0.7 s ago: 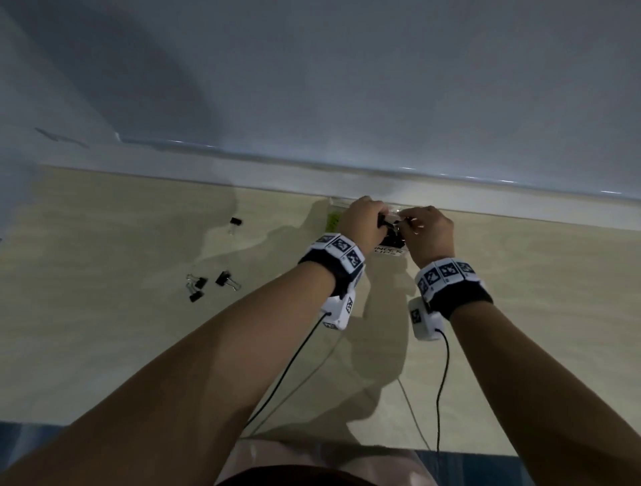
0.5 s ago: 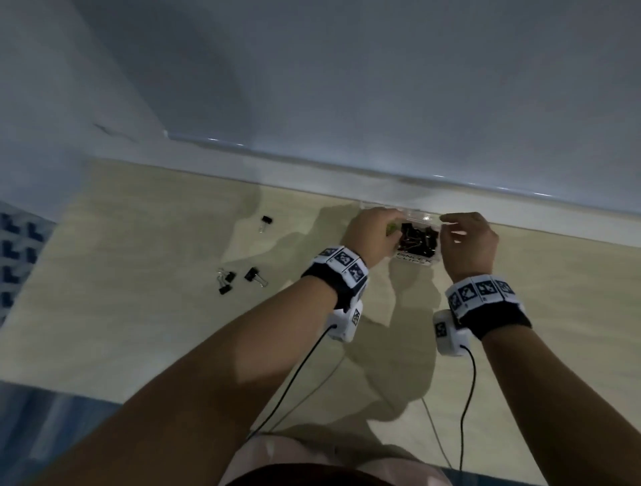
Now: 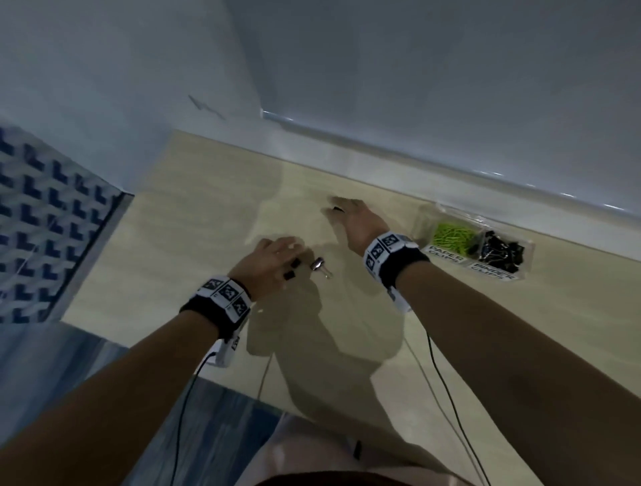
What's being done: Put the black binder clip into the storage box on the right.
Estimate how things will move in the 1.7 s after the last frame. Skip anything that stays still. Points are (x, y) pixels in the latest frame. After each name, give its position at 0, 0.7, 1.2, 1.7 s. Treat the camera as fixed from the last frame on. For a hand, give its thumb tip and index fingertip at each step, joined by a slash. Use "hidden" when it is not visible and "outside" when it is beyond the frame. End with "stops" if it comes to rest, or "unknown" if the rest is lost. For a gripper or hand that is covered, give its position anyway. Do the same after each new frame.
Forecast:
left hand: (284, 276)/(303, 247) (293, 272)/(291, 269) (306, 262)/(313, 258) (510, 239)/(517, 239)
right hand: (359, 228)/(327, 208) (319, 275)/(315, 263) (371, 278)/(368, 274) (534, 249)/(532, 236)

